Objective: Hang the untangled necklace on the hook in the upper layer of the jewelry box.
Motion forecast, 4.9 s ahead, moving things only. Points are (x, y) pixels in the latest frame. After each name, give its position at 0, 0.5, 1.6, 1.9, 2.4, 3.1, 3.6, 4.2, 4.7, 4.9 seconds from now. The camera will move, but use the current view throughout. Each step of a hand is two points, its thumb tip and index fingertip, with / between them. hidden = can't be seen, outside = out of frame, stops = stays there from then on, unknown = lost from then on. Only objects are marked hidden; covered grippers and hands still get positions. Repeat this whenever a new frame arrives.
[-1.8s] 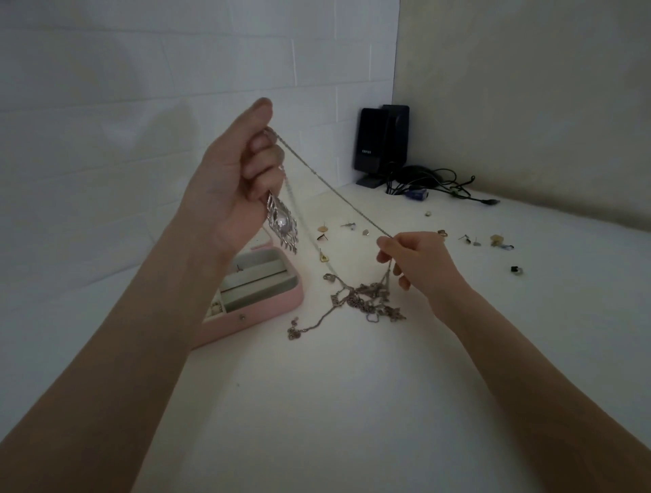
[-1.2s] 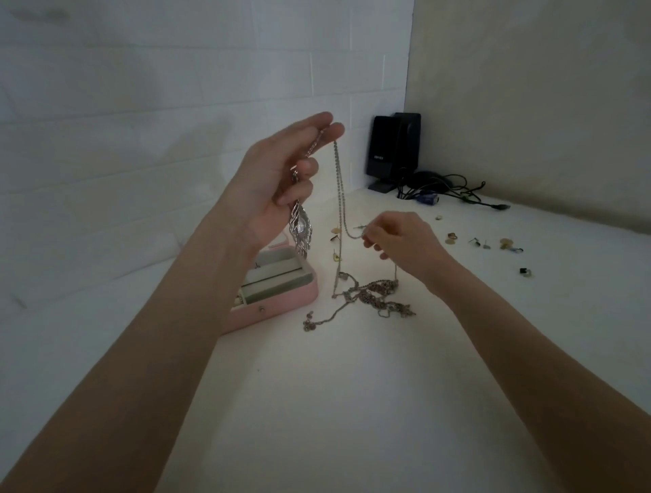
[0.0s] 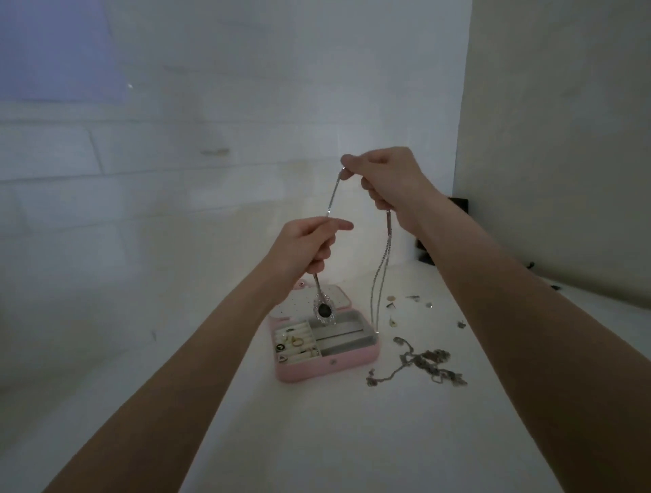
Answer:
silver necklace with large black-stone pendant: (321, 285) (304, 242) (379, 248) (357, 271) (344, 277) (328, 270) (300, 274) (296, 276) (261, 272) (277, 268)
pink jewelry box: (323, 336) (323, 336) (323, 331) (323, 336) (308, 316) (289, 304) stops
left hand: (336, 225)/(352, 229) (294, 278)/(300, 283) (329, 276)/(321, 290) (276, 303)/(270, 313) (254, 277)/(255, 279) (235, 260)/(230, 257) (302, 231)/(313, 235) (305, 237)/(318, 242) (262, 198)/(281, 198) (270, 184)/(288, 185)
right hand: (342, 158)/(342, 179) (322, 132)/(326, 148) (345, 155)/(350, 163) (335, 181)/(342, 186) (324, 182)/(330, 190) (305, 178)/(310, 186) (280, 183)/(289, 197) (272, 201)/(285, 210) (282, 232)/(295, 236) (276, 238)/(291, 253)

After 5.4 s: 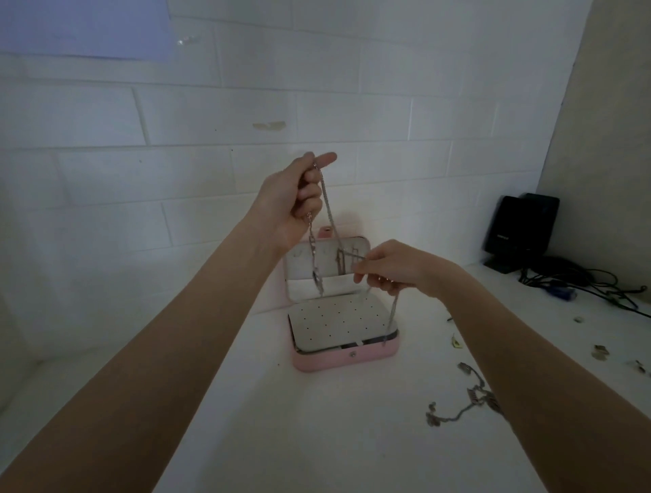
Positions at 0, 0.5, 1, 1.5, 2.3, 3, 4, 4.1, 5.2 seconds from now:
silver necklace with large black-stone pendant: (315, 254) (306, 289) (302, 291) (326, 269) (325, 264) (338, 274) (316, 289) (317, 297) (319, 258)
left hand: (313, 158)/(335, 161) (335, 200)/(350, 202) (319, 229)/(332, 222) (335, 228)/(346, 232) (330, 262)/(333, 266) (342, 267)/(353, 265) (321, 262)/(324, 267) (324, 268)/(325, 271) (309, 259)/(319, 258)
right hand: (352, 269)/(357, 284) (325, 265)/(322, 266) (331, 190)/(333, 193) (328, 162)/(324, 164) (340, 159)/(336, 162) (342, 156)/(340, 157) (378, 242)/(375, 243) (376, 278)/(376, 272) (316, 217)/(321, 220)

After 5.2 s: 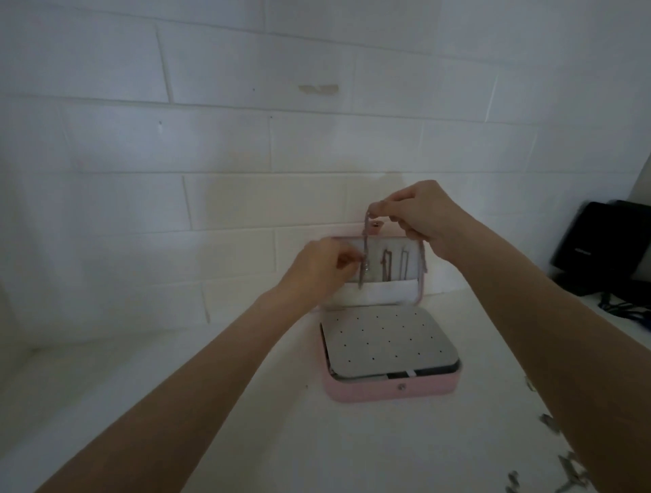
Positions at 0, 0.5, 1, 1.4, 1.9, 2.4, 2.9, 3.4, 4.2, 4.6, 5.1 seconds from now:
silver necklace with large black-stone pendant: (364, 259) (367, 259) (353, 249) (370, 266) (370, 261) (361, 258) (365, 254) (363, 258) (383, 256) (379, 258) (359, 263)
left hand: (351, 259)/(362, 258) (353, 281)/(360, 279) (353, 281)/(356, 281) (359, 278)/(364, 277) (376, 267)/(367, 246) (363, 261)/(353, 266) (341, 267)/(340, 258) (364, 260)/(357, 268) (347, 311)/(366, 285) (361, 274)/(369, 255) (365, 265)/(358, 250)
right hand: (366, 209)/(371, 212) (370, 207)/(375, 210) (352, 201)/(357, 204) (374, 219)/(378, 223) (368, 219)/(371, 225) (374, 215)/(378, 221) (375, 234)/(382, 239) (362, 242)/(364, 246) (383, 251)/(388, 255) (379, 257)/(383, 265) (356, 261)/(358, 263)

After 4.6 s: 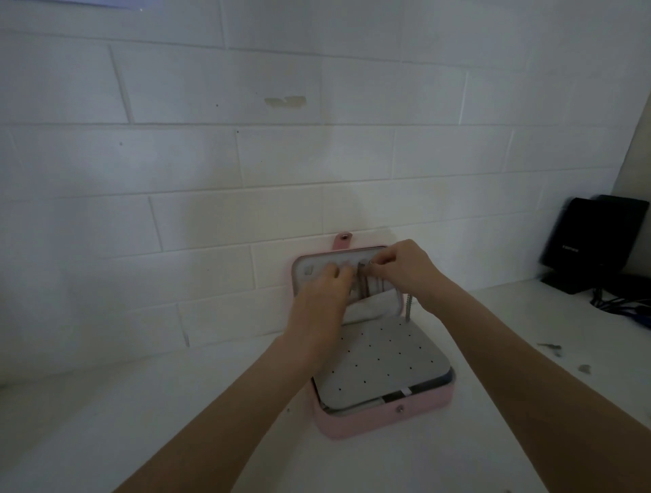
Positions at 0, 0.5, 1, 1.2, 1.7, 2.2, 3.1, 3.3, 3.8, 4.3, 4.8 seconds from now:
silver necklace with large black-stone pendant: (361, 268) (339, 275) (316, 288) (319, 290) (331, 264) (337, 278) (338, 284) (343, 285) (330, 287) (312, 283) (308, 276)
left hand: (344, 286)/(350, 266) (346, 277)/(338, 262) (303, 269)/(296, 272) (303, 289)/(291, 294) (332, 259)/(330, 255) (334, 256)/(328, 270) (320, 313)/(315, 308) (324, 289)/(320, 290) (320, 332)/(322, 321) (296, 329)/(303, 315) (300, 280)/(299, 289)
right hand: (361, 268)/(366, 276) (336, 274)/(339, 275) (309, 263)/(313, 264) (314, 260)/(317, 255) (326, 235)/(328, 239) (344, 219)/(345, 225) (330, 231)/(331, 237) (331, 224)/(332, 232) (310, 237)/(311, 239) (303, 249)/(307, 250) (304, 257)/(307, 258)

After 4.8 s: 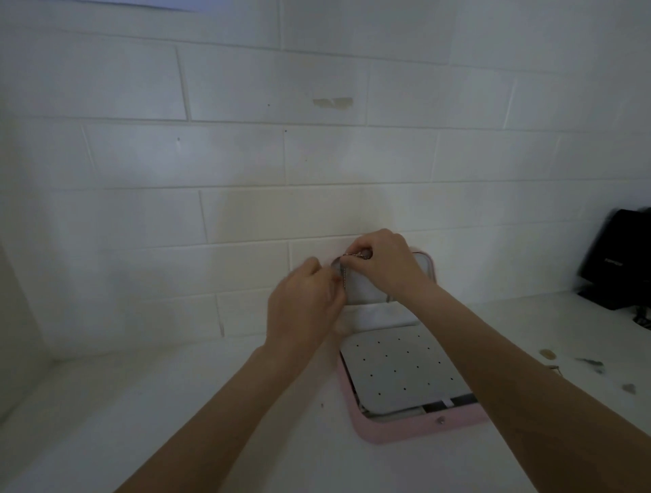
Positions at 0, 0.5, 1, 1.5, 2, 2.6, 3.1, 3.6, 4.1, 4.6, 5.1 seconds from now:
silver necklace with large black-stone pendant: (342, 274) (341, 281) (341, 281) (350, 280) (343, 287) (347, 286) (349, 285) (351, 282) (355, 284) (360, 277) (356, 280)
left hand: (337, 278)/(335, 287) (339, 267)/(328, 263) (338, 268)/(331, 264) (347, 279)/(335, 265) (346, 275)/(333, 263) (345, 284)/(340, 263) (355, 271)/(340, 262) (352, 266)/(340, 263) (348, 284)/(340, 265) (355, 269)/(344, 253) (351, 262)/(341, 247)
right hand: (339, 255)/(341, 257) (337, 257)/(341, 258) (346, 251)/(365, 261) (359, 278)/(378, 298) (356, 287)/(344, 283) (340, 261)/(344, 261) (355, 252)/(358, 256) (365, 253)/(376, 262) (367, 293)/(372, 296) (404, 268)/(397, 267) (384, 289)/(378, 287)

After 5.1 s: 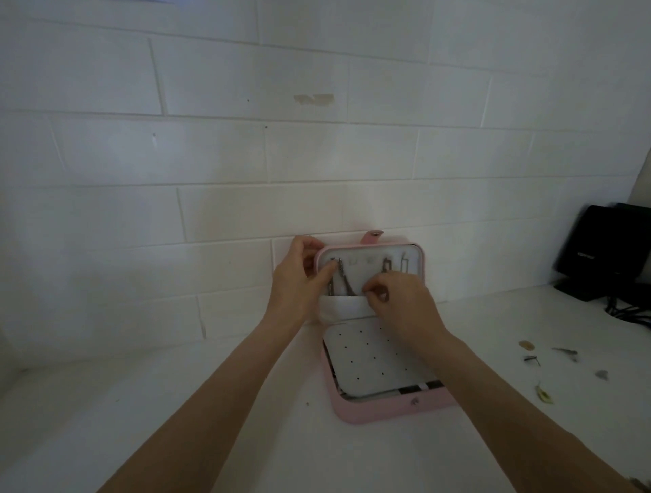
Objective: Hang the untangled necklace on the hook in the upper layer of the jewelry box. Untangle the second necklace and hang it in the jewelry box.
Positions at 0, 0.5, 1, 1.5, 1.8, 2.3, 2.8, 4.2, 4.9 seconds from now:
silver necklace with large black-stone pendant: (340, 278) (334, 281) (347, 274) (353, 277) stops
pink jewelry box: (380, 330) (380, 332) (388, 328) (398, 336) stops
thin silver chain: hidden hidden hidden outside outside (573, 482) (573, 441) (600, 452) (633, 424)
left hand: (335, 260)/(324, 245) (319, 285)/(313, 281) (316, 299)/(323, 283) (477, 339)/(466, 332) outside/(601, 439) (562, 436)/(558, 440) (538, 377)/(551, 389) (597, 351)/(623, 349) (573, 424)/(584, 442)
right hand: (368, 286)/(362, 284) (351, 294)/(346, 287) (363, 297)/(354, 285) (466, 329)/(460, 344) (604, 469)/(614, 458) (646, 443)/(606, 436) (578, 419)/(573, 423) (565, 454)/(541, 455) outside

